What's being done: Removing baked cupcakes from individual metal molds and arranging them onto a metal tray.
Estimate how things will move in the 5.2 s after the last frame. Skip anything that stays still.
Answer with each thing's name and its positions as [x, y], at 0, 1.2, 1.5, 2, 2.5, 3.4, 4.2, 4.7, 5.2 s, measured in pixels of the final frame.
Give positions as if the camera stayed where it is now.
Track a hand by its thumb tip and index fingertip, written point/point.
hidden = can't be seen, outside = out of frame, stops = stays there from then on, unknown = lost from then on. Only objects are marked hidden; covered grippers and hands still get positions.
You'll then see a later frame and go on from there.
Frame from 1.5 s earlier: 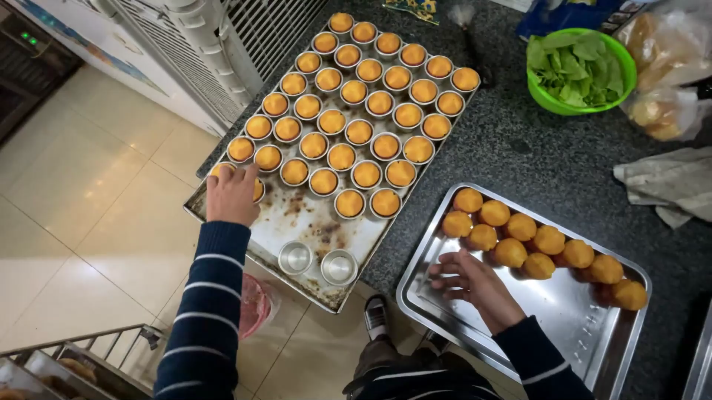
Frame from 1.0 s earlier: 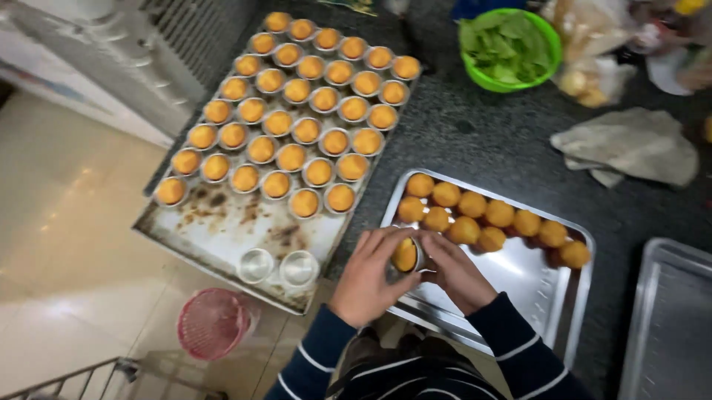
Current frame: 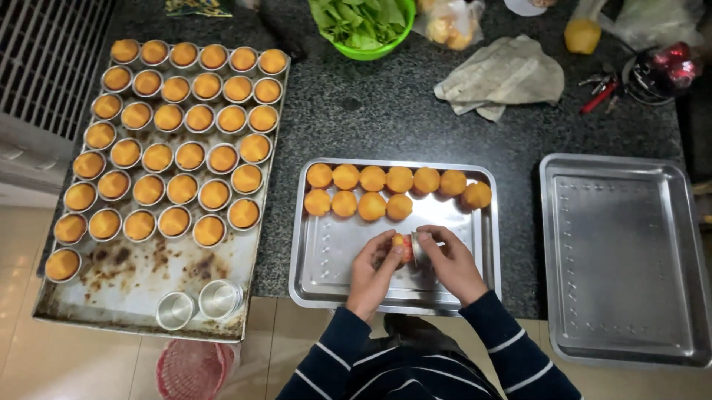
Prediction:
golden cupcake: [402, 247] [429, 210] [426, 203] stops
small metal mold: [417, 248] [464, 215] [460, 214] [392, 244] [165, 309] [175, 306] stops
golden cupcake: [62, 264] [62, 264] [62, 264] [62, 264] [62, 264] [68, 259] [419, 255] [452, 248] [464, 227]
small metal mold: [62, 266] [62, 266] [62, 266] [62, 266] [62, 266] [67, 260] [434, 255] [469, 247] [495, 237]
left hand: [404, 247]/[395, 231] [423, 247]/[410, 216] [421, 246]/[410, 217] [408, 259]/[393, 214] [172, 317]/[132, 286] [84, 259]/[46, 248] [422, 248]/[417, 233] [457, 239]/[454, 228] [481, 244]/[469, 195]
right hand: [421, 232]/[420, 230] [495, 194]/[458, 196] [493, 192]/[460, 196] [403, 212]/[382, 231] [312, 226]/[295, 252] [302, 231]/[296, 244] [431, 244]/[427, 233] [467, 239]/[466, 230] [510, 225]/[499, 227]

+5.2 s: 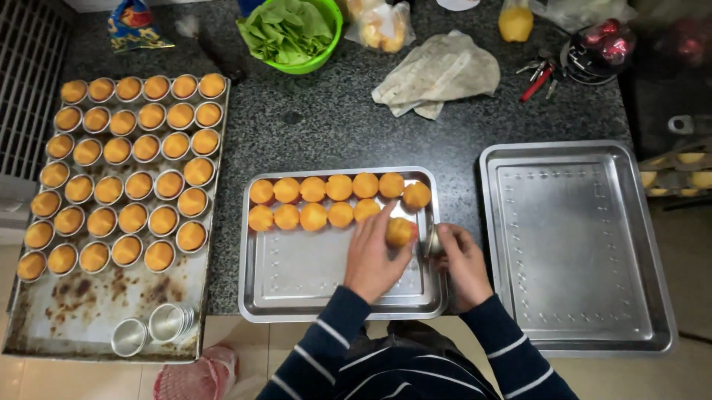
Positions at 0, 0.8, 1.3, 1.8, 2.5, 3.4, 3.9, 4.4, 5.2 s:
golden cupcake: [399, 232] [399, 210] stops
small metal mold: [432, 240] [429, 239] [373, 260] [122, 332] hidden [118, 338] stops
golden cupcake: [190, 236] [190, 236] [190, 236] [190, 236] [190, 236] [258, 258] [272, 254] [270, 265] [262, 242]
small metal mold: [190, 237] [190, 237] [190, 237] [190, 237] [190, 237] [267, 254] [284, 252] [293, 248] [297, 244]
left hand: [412, 249]/[396, 201] [402, 221]/[393, 173] [393, 281]/[363, 225] [152, 331]/[100, 309] [133, 297]/[97, 274] [255, 278]/[232, 242] [263, 263]/[257, 244] [260, 268]/[262, 246] [273, 252]/[244, 216]
right hand: [442, 227]/[438, 229] [441, 227]/[432, 231] [377, 239]/[365, 243] [256, 264]/[255, 269] [210, 269]/[215, 268] [253, 247]/[261, 241] [269, 243]/[278, 238] [280, 242]/[293, 231] [289, 234]/[303, 231]

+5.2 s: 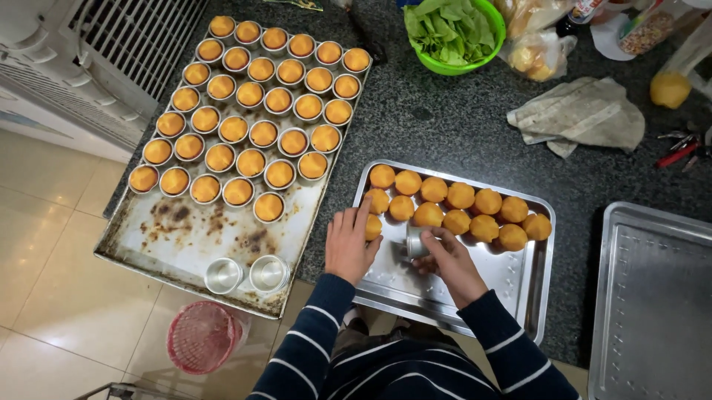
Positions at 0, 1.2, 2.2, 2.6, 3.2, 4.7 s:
small metal mold: [418, 241] [229, 274] [222, 273] stops
golden cupcake: [268, 207] [268, 207] [284, 201] [377, 251] [389, 260] [365, 251]
small metal mold: [268, 208] [268, 208] [283, 204] [388, 252] [402, 259] [411, 244]
left hand: [378, 240]/[368, 197] [248, 294]/[222, 250] [295, 215]/[271, 195] [390, 265]/[373, 234] [379, 250]/[390, 243] [374, 270]/[358, 222]
right hand: [423, 230]/[422, 230] [349, 238]/[342, 239] [390, 240]/[381, 239] [390, 246]/[387, 235] [402, 255]/[405, 237] [411, 232]/[415, 236]

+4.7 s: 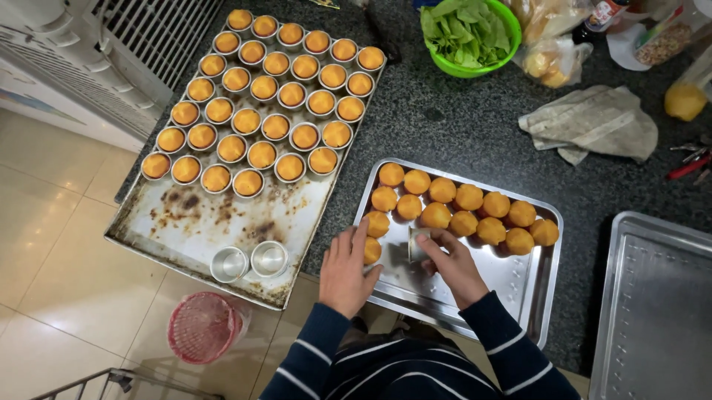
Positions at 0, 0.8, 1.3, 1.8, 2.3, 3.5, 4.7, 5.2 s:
small metal mold: [417, 244] [224, 265] stops
golden cupcake: [247, 182] [247, 182] [245, 182] [262, 188] [390, 238] [420, 258] [405, 232] [405, 232]
small metal mold: [247, 183] [247, 183] [246, 183] [264, 190] [399, 238] [461, 259] [438, 246] [443, 252]
left hand: [378, 269]/[365, 220] [237, 277]/[224, 240] [258, 197]/[235, 172] [278, 192]/[263, 167] [388, 242]/[382, 219] [426, 270]/[423, 232] [411, 275]/[392, 242] [410, 286]/[405, 265]
right hand: [418, 233]/[421, 237] [355, 238]/[345, 234] [370, 230]/[359, 228] [375, 231]/[364, 227] [406, 223]/[396, 218] [488, 238]/[451, 246] [465, 231]/[430, 229] [467, 235]/[428, 243]

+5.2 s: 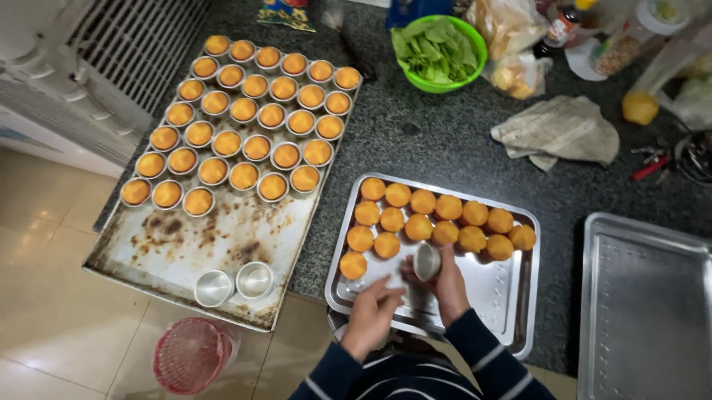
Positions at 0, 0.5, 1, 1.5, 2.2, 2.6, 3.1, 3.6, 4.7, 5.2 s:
small metal mold: [427, 261] [249, 260] [207, 285] [217, 287] stops
golden cupcake: [198, 201] [198, 201] [198, 201] [202, 194] [351, 245] [383, 276] [420, 282] [431, 273] [416, 254] [417, 252]
small metal mold: [198, 202] [198, 202] [198, 202] [204, 195] [364, 244] [397, 270] [435, 275] [469, 269] [451, 255] [436, 257]
left hand: [397, 296]/[392, 276] [274, 273]/[241, 237] [224, 290]/[178, 243] [229, 188]/[182, 194] [364, 267]/[347, 220] [375, 265]/[387, 258] [418, 270]/[424, 259] [434, 284]/[440, 257] [407, 284]/[400, 257] [422, 290]/[404, 246]
right hand: [448, 243]/[412, 253] [371, 229]/[342, 248] [369, 220]/[343, 238] [381, 224]/[358, 238] [378, 233]/[363, 231] [397, 275]/[400, 251] [436, 279]/[439, 256] [494, 263]/[466, 269] [478, 246]/[446, 249] [462, 245]/[428, 245]

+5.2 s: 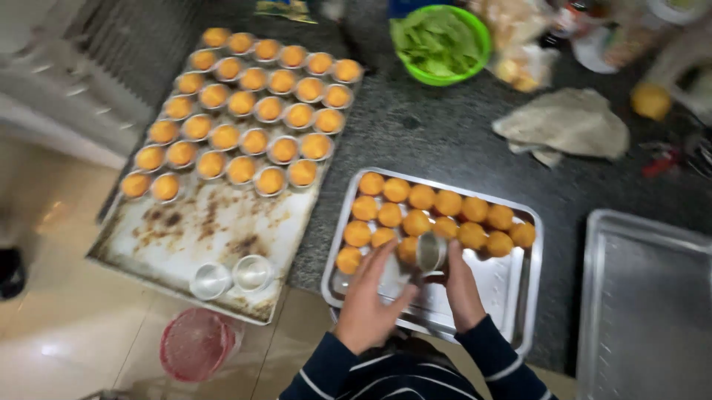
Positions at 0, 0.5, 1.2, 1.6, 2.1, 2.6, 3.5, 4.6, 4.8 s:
small metal mold: [431, 252] [204, 276] [212, 280] stops
golden cupcake: [165, 187] [165, 187] [167, 183] [175, 172] [370, 239] [402, 262] [448, 287] [440, 257] [441, 258]
small metal mold: [165, 188] [165, 188] [168, 184] [176, 174] [379, 237] [415, 259] [491, 275] [483, 260] [483, 260]
left hand: [413, 286]/[397, 241] [216, 289]/[190, 248] [194, 180]/[146, 188] [195, 174]/[155, 159] [388, 261]/[368, 209] [396, 258]/[402, 242] [447, 298]/[459, 268] [432, 296]/[422, 261] [433, 297]/[422, 260]
right hand: [456, 240]/[423, 240] [341, 240]/[324, 246] [348, 225]/[333, 234] [362, 229]/[350, 231] [389, 222]/[385, 218] [418, 254]/[418, 240] [519, 268]/[485, 275] [516, 253]/[479, 247] [518, 255]/[478, 248]

